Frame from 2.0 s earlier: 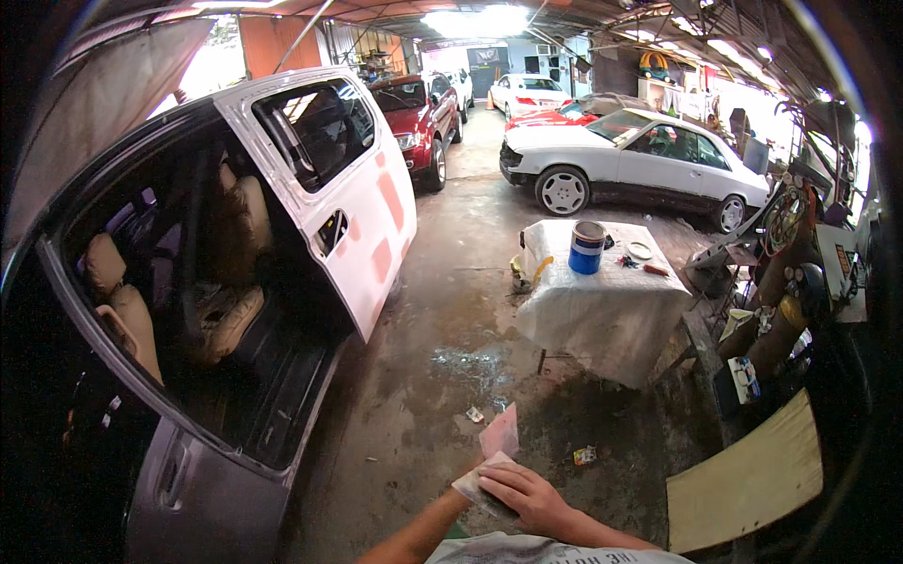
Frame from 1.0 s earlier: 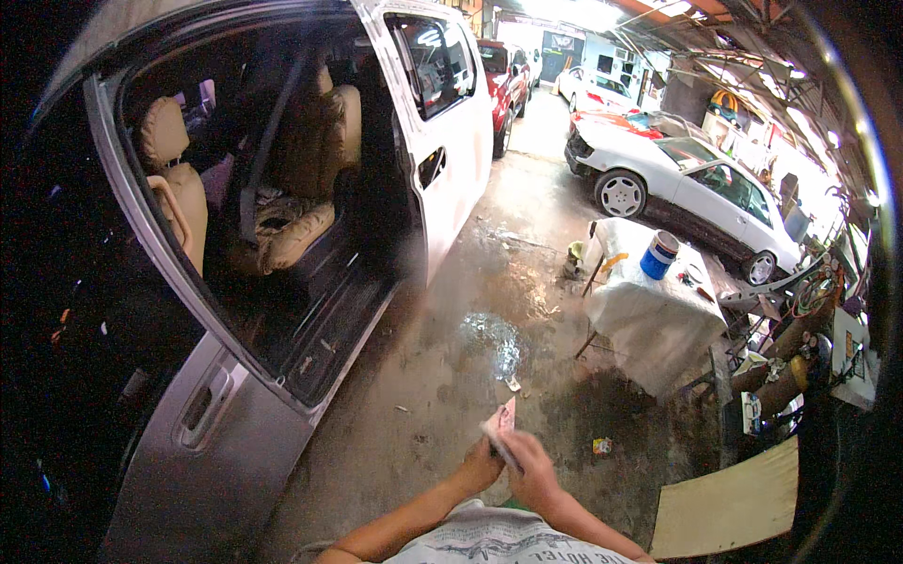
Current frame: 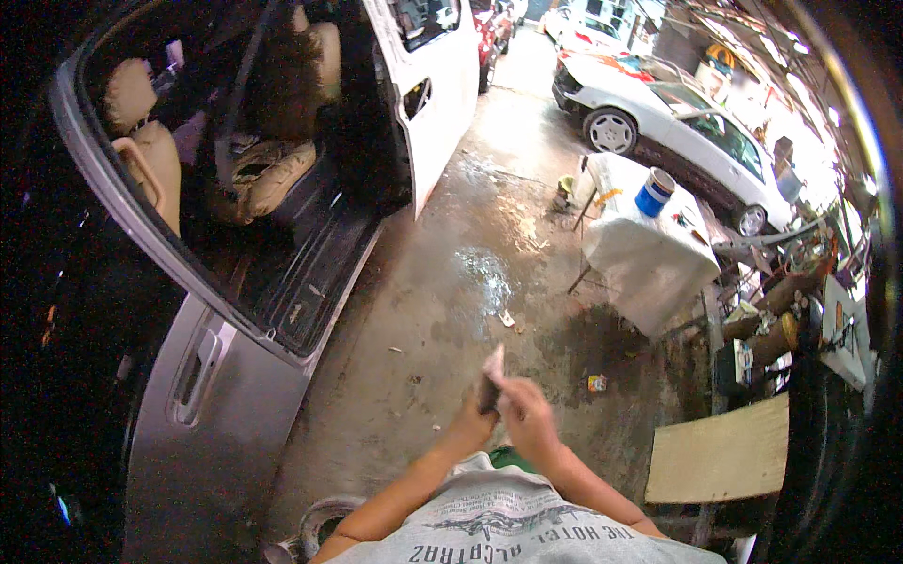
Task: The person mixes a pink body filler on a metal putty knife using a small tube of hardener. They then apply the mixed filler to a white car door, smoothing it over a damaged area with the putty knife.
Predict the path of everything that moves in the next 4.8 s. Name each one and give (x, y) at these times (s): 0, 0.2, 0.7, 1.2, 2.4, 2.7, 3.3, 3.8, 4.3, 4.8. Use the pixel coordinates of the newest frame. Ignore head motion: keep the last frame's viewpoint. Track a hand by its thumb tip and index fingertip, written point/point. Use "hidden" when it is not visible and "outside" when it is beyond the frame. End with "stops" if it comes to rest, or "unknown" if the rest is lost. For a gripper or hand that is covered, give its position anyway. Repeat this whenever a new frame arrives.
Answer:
pink-stained metal putty knife: (491, 378) (499, 398) (479, 395) (471, 397) (493, 374) (495, 391) (503, 385) (510, 378) (622, 401) (688, 396)
dark yellow-stained metal putty knife: (504, 392) (524, 380) (557, 393) (552, 382) (492, 409) (563, 373) (492, 430) (508, 427) (651, 397) (710, 385)
left hand: (495, 416)/(498, 371) (505, 419)/(507, 387) (462, 399)/(468, 393) (453, 394)/(459, 382) (504, 425)/(499, 373) (484, 399)/(472, 374) (503, 439)/(509, 400) (513, 397)/(516, 364) (624, 417)/(630, 372) (691, 409)/(696, 371)
right hand: (505, 400)/(498, 380) (512, 390)/(513, 366) (552, 404)/(556, 379) (544, 401)/(546, 371) (495, 428)/(493, 403) (553, 385)/(554, 364) (508, 448)/(506, 416) (519, 446)/(519, 422) (638, 402)/(654, 379) (700, 394)/(711, 375)

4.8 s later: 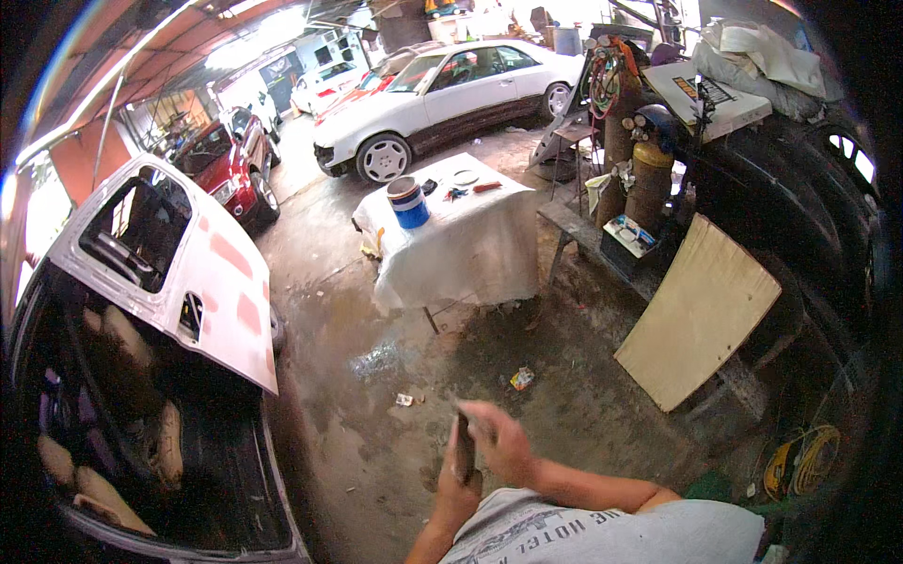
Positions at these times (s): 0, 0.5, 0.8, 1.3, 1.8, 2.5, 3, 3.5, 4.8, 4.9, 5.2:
pink-stained metal putty knife: (460, 447) (462, 439) (441, 433) (477, 427) (440, 400) (443, 431) (471, 443) (496, 376) (437, 472) (436, 454) (431, 416)
dark yellow-stained metal putty knife: (476, 420) (503, 371) (503, 420) (490, 345) (506, 416) (493, 395) (490, 384) (452, 411) (430, 411) (430, 408) (422, 440)
left hand: (479, 452)/(452, 414) (443, 446)/(453, 435) (419, 437)/(433, 427) (477, 443)/(473, 427) (442, 418)/(440, 405) (426, 454)/(432, 432) (472, 457)/(459, 440) (467, 442)/(461, 427) (460, 434)/(440, 398) (460, 438)/(441, 403) (443, 424)/(428, 396)
right hand: (469, 438)/(461, 415) (502, 387)/(494, 361) (503, 432)/(487, 410) (488, 322)/(493, 302) (511, 402)/(516, 372) (516, 396)/(505, 389) (516, 382)/(510, 381) (505, 382)/(480, 380) (460, 471)/(429, 458) (458, 456)/(429, 440) (451, 439)/(425, 424)

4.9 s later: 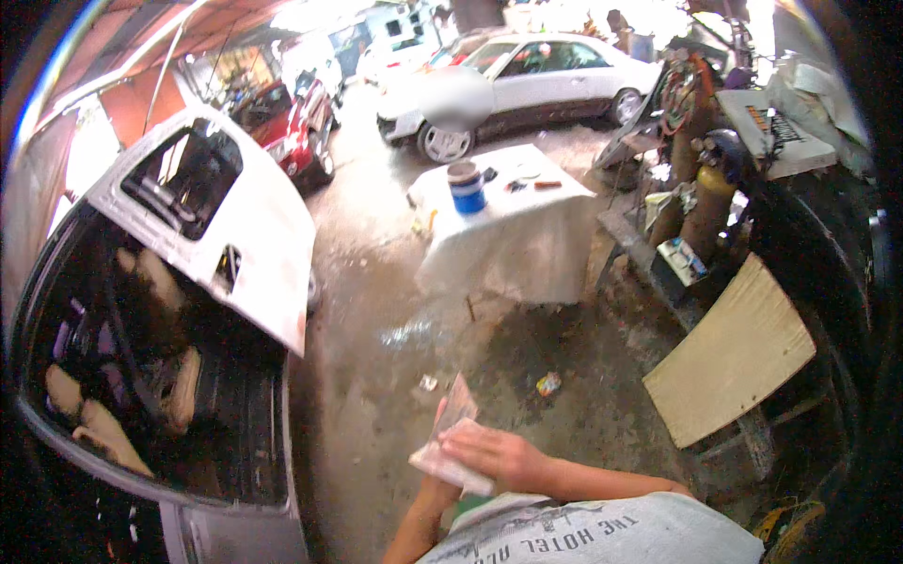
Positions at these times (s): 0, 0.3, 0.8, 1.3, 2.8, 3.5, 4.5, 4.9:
pink-stained metal putty knife: (451, 461) (455, 421) (447, 452) (445, 459) (479, 419) (485, 422) (490, 403) (467, 439)
dark yellow-stained metal putty knife: (454, 409) (439, 439) (447, 400) (442, 400) (447, 416) (451, 425) (463, 439) (429, 423)
left hand: (478, 445)/(466, 406) (464, 426)/(455, 395) (468, 420)/(444, 387) (470, 449)/(439, 408) (461, 419)/(448, 385) (460, 429)/(447, 396) (474, 442)/(461, 412) (440, 433)/(434, 412)
right hand: (472, 467)/(447, 446) (470, 448)/(447, 429) (464, 452)/(447, 423) (463, 454)/(447, 427) (476, 437)/(469, 424) (480, 440)/(474, 426) (488, 421)/(484, 408) (471, 451)/(461, 433)

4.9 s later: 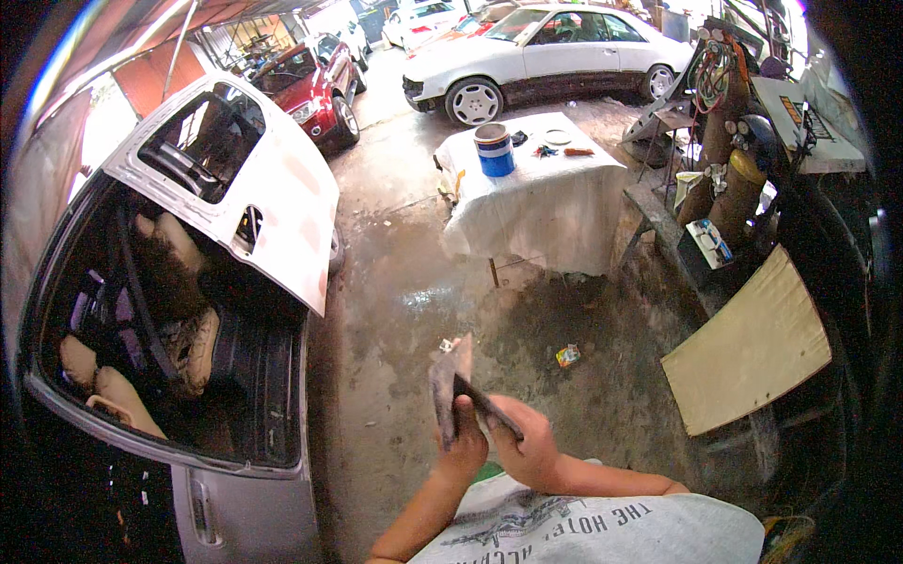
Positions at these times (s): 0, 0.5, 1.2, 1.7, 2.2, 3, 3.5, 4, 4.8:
pink-stained metal putty knife: (488, 406) (528, 360) (522, 398) (491, 390) (488, 381) (540, 410) (533, 333) (528, 402) (568, 397)
dark yellow-stained metal putty knife: (450, 388) (439, 394) (454, 384) (478, 389) (477, 402) (473, 421) (502, 418) (480, 376) (527, 396)
left hand: (461, 399)/(455, 376) (424, 404)/(446, 379) (435, 388)/(432, 357) (500, 410)/(482, 365) (493, 424)/(476, 377) (443, 410)/(460, 408) (499, 429)/(498, 411) (478, 402)/(481, 393) (469, 394)/(476, 397)
right hand: (492, 419)/(483, 400) (517, 382)/(520, 348) (513, 424)/(499, 389) (495, 424)/(474, 399) (499, 410)/(481, 385) (543, 417)/(536, 393) (535, 317)/(548, 291) (532, 384)/(526, 380) (572, 379)/(564, 376)

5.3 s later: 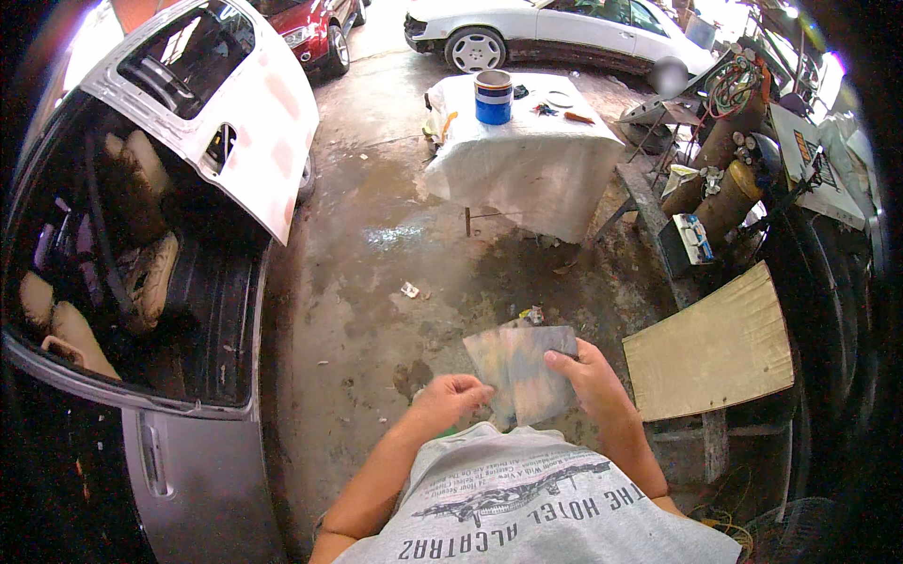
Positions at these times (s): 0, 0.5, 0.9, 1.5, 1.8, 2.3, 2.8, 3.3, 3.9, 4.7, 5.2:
pink-stained metal putty knife: (539, 372) (509, 358) (452, 358) (438, 283) (414, 281) (440, 320) (385, 320) (338, 324) (332, 321) (321, 333) (314, 353)
dark yellow-stained metal putty knife: (490, 364) (487, 310) (540, 311) (481, 401) (467, 408) (473, 337) (373, 345) (318, 359) (317, 300) (326, 324) (345, 335)
left hand: (486, 385)/(486, 397) (494, 390)/(498, 368) (445, 380)/(450, 362) (400, 291)/(432, 282) (388, 294)/(420, 285) (450, 343)/(450, 318) (392, 351)/(381, 315) (344, 353)/(338, 324) (333, 335)/(331, 313) (335, 358)/(324, 318) (291, 350)/(309, 343)
right hand: (547, 356)/(538, 348) (527, 346)/(516, 331) (546, 316)/(545, 303) (490, 411)/(466, 368) (474, 426)/(453, 363) (492, 368)/(474, 343) (394, 358)/(366, 326) (341, 358)/(320, 330) (313, 327)/(305, 302) (326, 330)/(310, 305) (351, 350)/(328, 318)

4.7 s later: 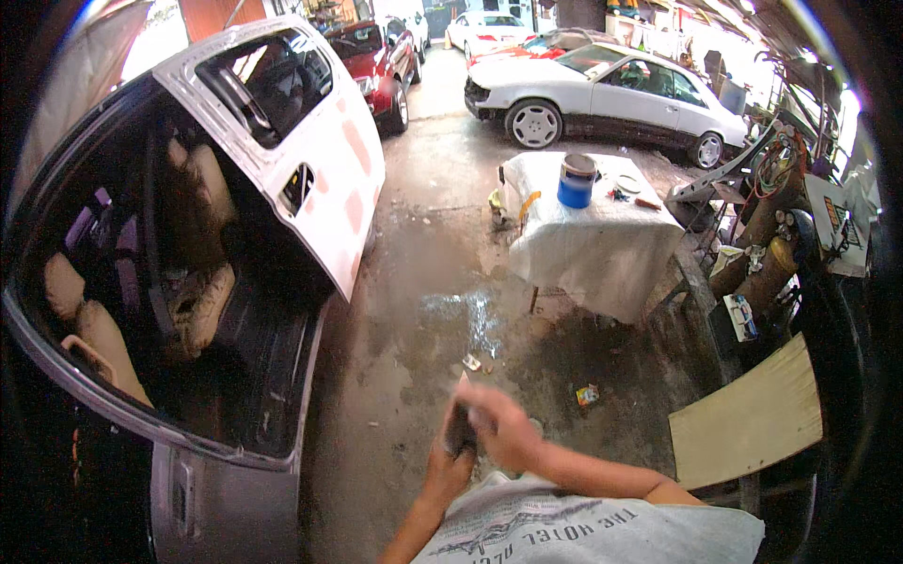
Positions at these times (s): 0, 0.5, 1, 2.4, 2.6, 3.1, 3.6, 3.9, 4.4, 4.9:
pink-stained metal putty knife: (459, 417) (450, 438) (477, 440) (462, 383) (481, 374) (478, 402) (466, 439) (505, 408) (482, 436) (469, 461)
dark yellow-stained metal putty knife: (477, 412) (510, 425) (512, 351) (487, 411) (474, 422) (469, 425) (465, 396) (454, 425) (481, 406) (472, 401)
left hand: (473, 442)/(462, 402) (425, 434)/(440, 426) (475, 449)/(475, 426) (490, 458)/(480, 428) (479, 450)/(467, 413) (484, 427)/(465, 384) (488, 434)/(462, 392) (448, 420)/(425, 402) (497, 449)/(472, 407) (486, 445)/(467, 405)
right hand: (475, 417)/(462, 392) (510, 437)/(498, 409) (504, 335)/(517, 311) (505, 398)/(493, 388) (513, 382)/(502, 373) (490, 428)/(474, 401) (484, 433)/(469, 412) (512, 414)/(502, 389) (490, 448)/(476, 423) (482, 450)/(468, 427)

